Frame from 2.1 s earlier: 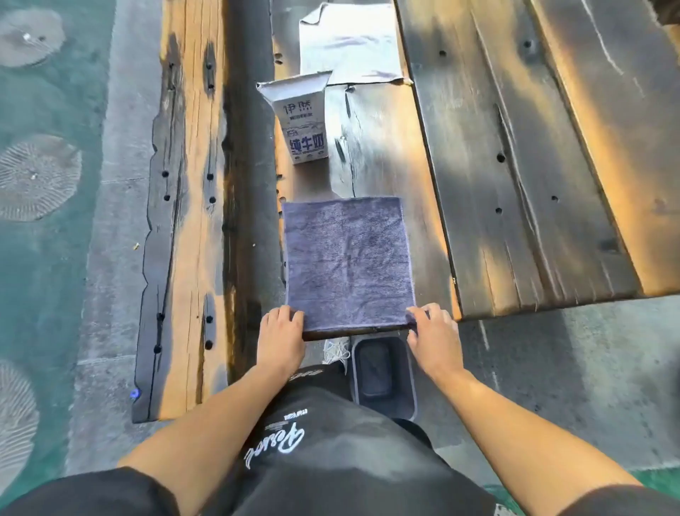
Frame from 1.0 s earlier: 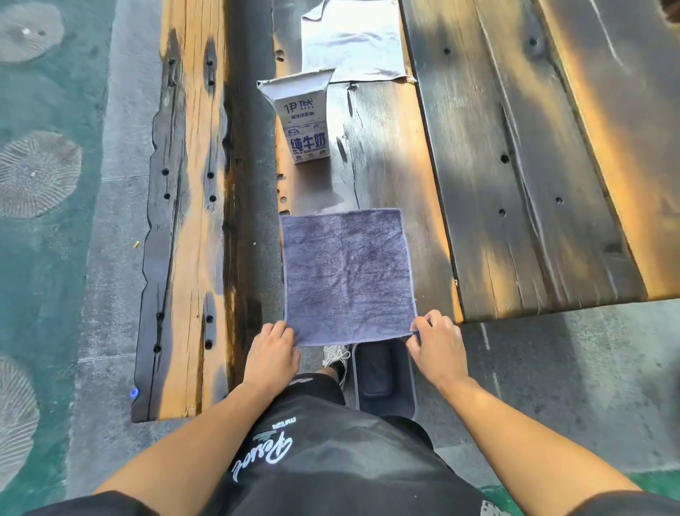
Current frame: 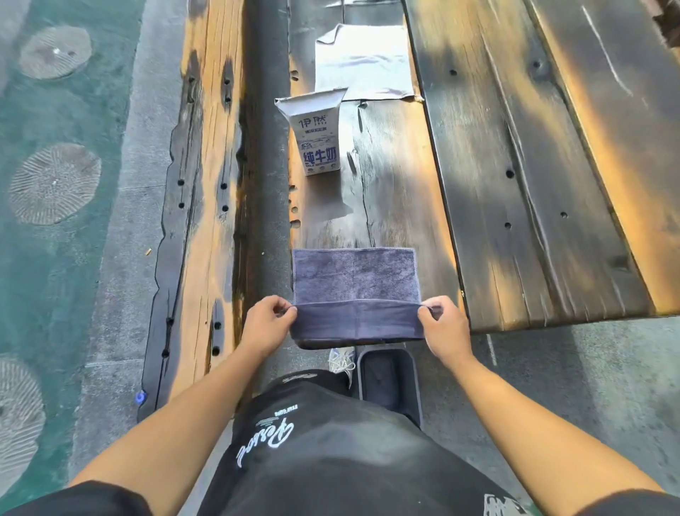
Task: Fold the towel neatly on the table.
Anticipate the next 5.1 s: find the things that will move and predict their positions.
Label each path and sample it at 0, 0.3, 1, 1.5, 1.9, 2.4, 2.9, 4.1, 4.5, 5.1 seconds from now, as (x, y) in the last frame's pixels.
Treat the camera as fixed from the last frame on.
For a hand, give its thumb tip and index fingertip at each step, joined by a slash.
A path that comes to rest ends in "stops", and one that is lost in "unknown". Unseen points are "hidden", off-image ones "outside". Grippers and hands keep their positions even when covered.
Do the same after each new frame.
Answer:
purple towel: (356, 295) (355, 284) (355, 281) (354, 279) (355, 281) (355, 281) (341, 274) (327, 276) (324, 276) (323, 285)
left hand: (293, 308)/(292, 312) (294, 268)/(293, 273) (297, 247)/(290, 255) (303, 287)/(291, 293) (303, 308)/(295, 317) (299, 307)/(293, 310) (415, 256)/(394, 265) (308, 256)/(305, 255) (297, 259)/(286, 253) (305, 299)/(291, 292)
right hand: (424, 308)/(421, 308) (419, 268)/(415, 266) (416, 249)/(418, 254) (421, 286)/(422, 294) (418, 309)/(419, 326) (416, 307)/(416, 309) (393, 295)/(388, 275) (309, 305)/(305, 297) (318, 298)/(317, 289) (346, 295)/(351, 289)

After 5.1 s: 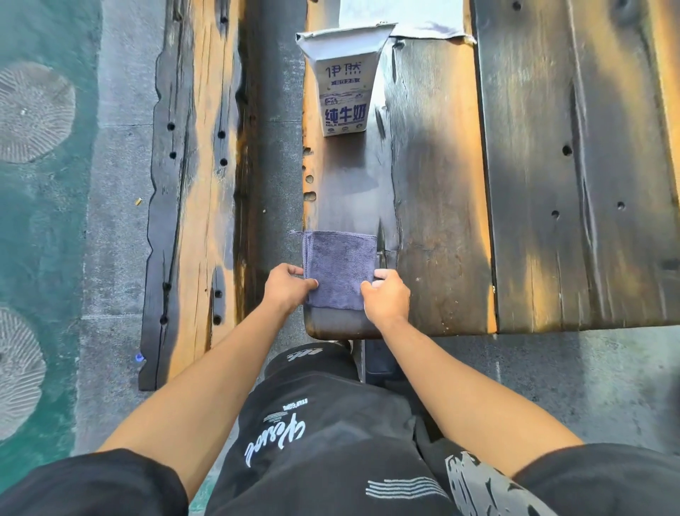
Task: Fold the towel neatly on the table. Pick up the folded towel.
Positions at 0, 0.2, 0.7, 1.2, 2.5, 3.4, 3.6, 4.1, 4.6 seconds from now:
purple towel: (340, 270) (340, 280) (377, 346) (423, 437) outside (413, 504) (417, 479) (419, 426) (444, 410)
left hand: (320, 286)/(303, 276) (319, 293)/(316, 286) (350, 352)/(359, 337) (403, 442)/(408, 427) outside (415, 504)/(413, 495) (420, 482)/(418, 475) (415, 416)/(405, 419) (411, 402)/(399, 394)
right hand: (366, 285)/(371, 277) (359, 300)/(362, 303) (396, 358)/(400, 354) (440, 437)/(437, 428) outside (434, 498)/(423, 489) (434, 468)/(427, 463) (438, 423)/(434, 422) (452, 407)/(455, 407)

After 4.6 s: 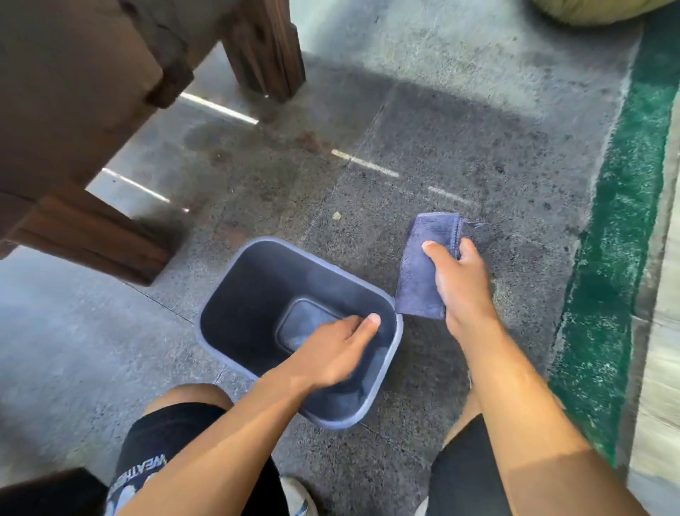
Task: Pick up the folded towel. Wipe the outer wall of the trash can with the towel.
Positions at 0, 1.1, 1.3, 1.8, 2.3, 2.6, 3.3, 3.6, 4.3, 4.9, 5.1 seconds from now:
purple towel: (426, 266) (427, 251) (407, 255) (333, 273) (330, 261) (337, 255) (367, 245) (382, 241) (421, 227) (453, 258) (463, 263)
gray plastic trash can: (300, 330) (279, 317) (296, 316) (366, 315) (384, 305) (387, 303) (369, 310) (365, 307) (366, 307) (367, 312) (368, 317)
left hand: (379, 322)/(366, 341) (341, 262)/(328, 296) (312, 249)/(302, 283) (314, 254)/(336, 260) (317, 247)/(347, 261) (334, 255)/(348, 266) (317, 274)/(323, 282) (310, 277)/(311, 278) (306, 276)/(304, 279) (299, 286)/(296, 284) (300, 296)/(305, 289)
right hand: (427, 246)/(430, 242) (432, 228)/(439, 216) (408, 231)/(421, 214) (341, 256)/(341, 248) (326, 263)/(337, 246) (336, 258)/(346, 247) (369, 249)/(379, 242) (383, 245)/(394, 242) (421, 228)/(432, 230) (449, 257)/(456, 270) (461, 245)/(470, 261)

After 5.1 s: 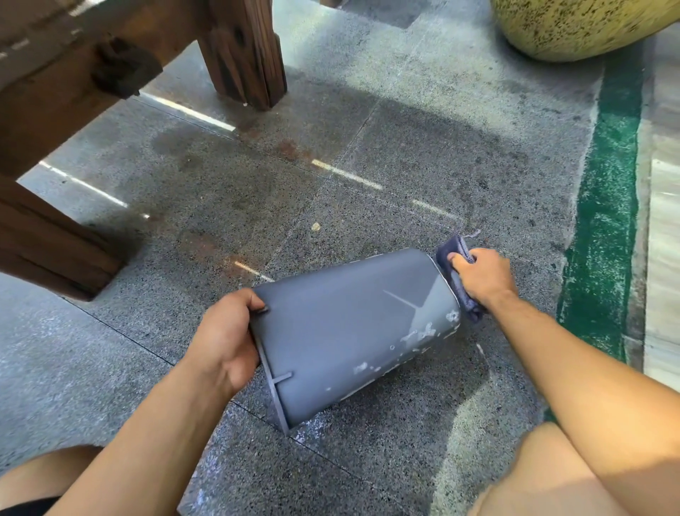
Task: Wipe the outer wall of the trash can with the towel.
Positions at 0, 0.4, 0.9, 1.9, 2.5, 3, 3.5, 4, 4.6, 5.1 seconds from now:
purple towel: (456, 275) (461, 256) (438, 236) (307, 277) (303, 281) (313, 282) (355, 284) (369, 290) (408, 321) (384, 272)
gray plastic trash can: (354, 330) (365, 348) (323, 310) (315, 329) (310, 329) (297, 329) (284, 328) (282, 332) (288, 327) (295, 312)
left hand: (269, 307)/(276, 298) (293, 294)/(322, 296) (315, 294)/(327, 285) (302, 325)/(308, 306) (295, 341)/(309, 304) unknown
right hand: (454, 254)/(463, 272) (455, 234)/(463, 251) (430, 214)/(443, 230) (294, 271)/(306, 278) (298, 277)/(313, 294) (311, 278)/(318, 286) (352, 276)/(353, 287) (365, 280)/(366, 283) (407, 292)/(411, 312) (377, 252)/(380, 265)

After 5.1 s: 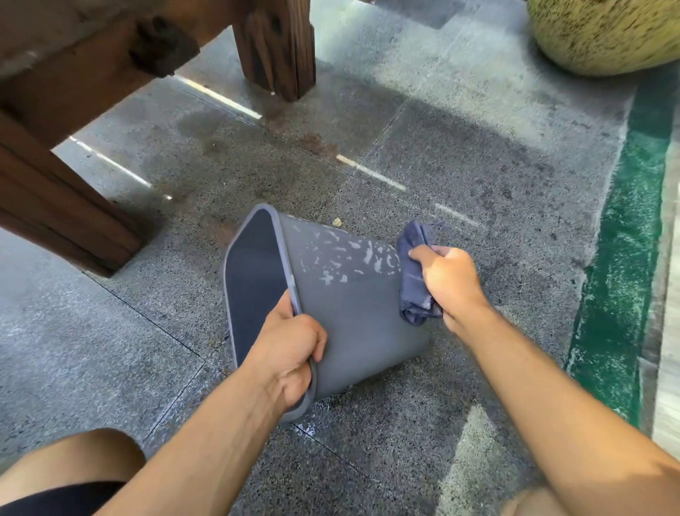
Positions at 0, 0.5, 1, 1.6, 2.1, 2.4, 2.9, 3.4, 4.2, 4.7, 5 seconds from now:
purple towel: (415, 273) (355, 261) (383, 247) (320, 287) (322, 274) (332, 266) (339, 264) (358, 265) (407, 272) (432, 286) (442, 310)
gray plastic trash can: (329, 306) (334, 317) (346, 321) (346, 344) (356, 356) (356, 359) (349, 355) (339, 344) (350, 344) (355, 348) (355, 348)
left hand: (311, 362)/(338, 300) (354, 377)/(387, 303) (346, 326)/(374, 291) (300, 237)/(347, 260) (309, 259)/(350, 270) (338, 281)/(359, 283) (310, 343)/(329, 296) (314, 312)/(313, 293) (314, 310)/(309, 288) (316, 309)/(312, 287) (320, 310)/(315, 286)
right hand: (411, 253)/(412, 266) (356, 236)/(353, 229) (387, 226)/(394, 215) (332, 245)/(321, 254) (326, 252)/(328, 243) (329, 254)/(328, 248) (335, 252)/(337, 251) (355, 254)/(358, 263) (397, 256)/(408, 275) (428, 265)/(427, 293) (434, 285)/(434, 306)

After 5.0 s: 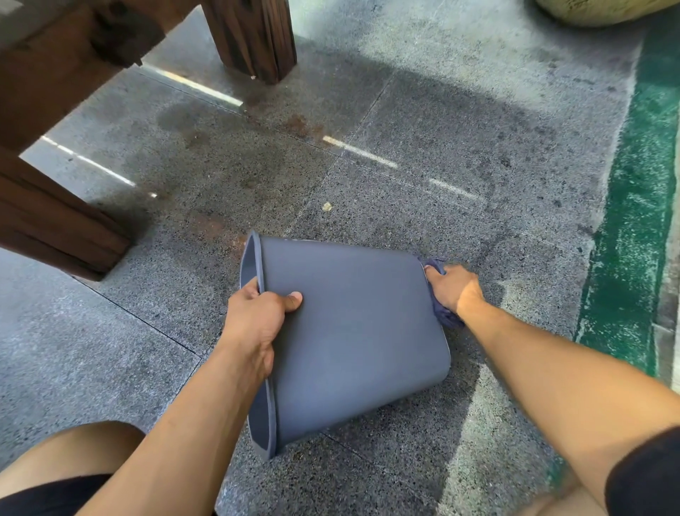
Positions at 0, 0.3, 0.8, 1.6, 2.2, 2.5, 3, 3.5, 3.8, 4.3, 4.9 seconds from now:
purple towel: (439, 289) (448, 265) (469, 202) (345, 243) (326, 243) (329, 240) (338, 238) (360, 235) (370, 237) (390, 234) (429, 235)
gray plastic trash can: (342, 335) (349, 330) (341, 292) (346, 309) (344, 303) (346, 307) (345, 304) (338, 303) (338, 298) (333, 297) (342, 291)
left hand: (302, 298)/(296, 273) (322, 293)/(319, 271) (336, 268)/(340, 274) (307, 224)/(356, 222) (301, 220)/(348, 226) (315, 233)/(347, 227) (322, 259)/(320, 235) (321, 263)/(315, 244) (324, 286)/(310, 256) (309, 298)/(295, 269) (313, 305)/(299, 269)
right hand: (429, 264)/(431, 286) (447, 232)/(448, 256) (475, 172)/(471, 166) (344, 224)/(340, 185) (312, 230)/(315, 228) (316, 228)/(319, 222) (332, 227)/(335, 221) (356, 222)/(358, 210) (368, 220)/(370, 212) (390, 217)/(395, 211) (431, 213)/(436, 217)

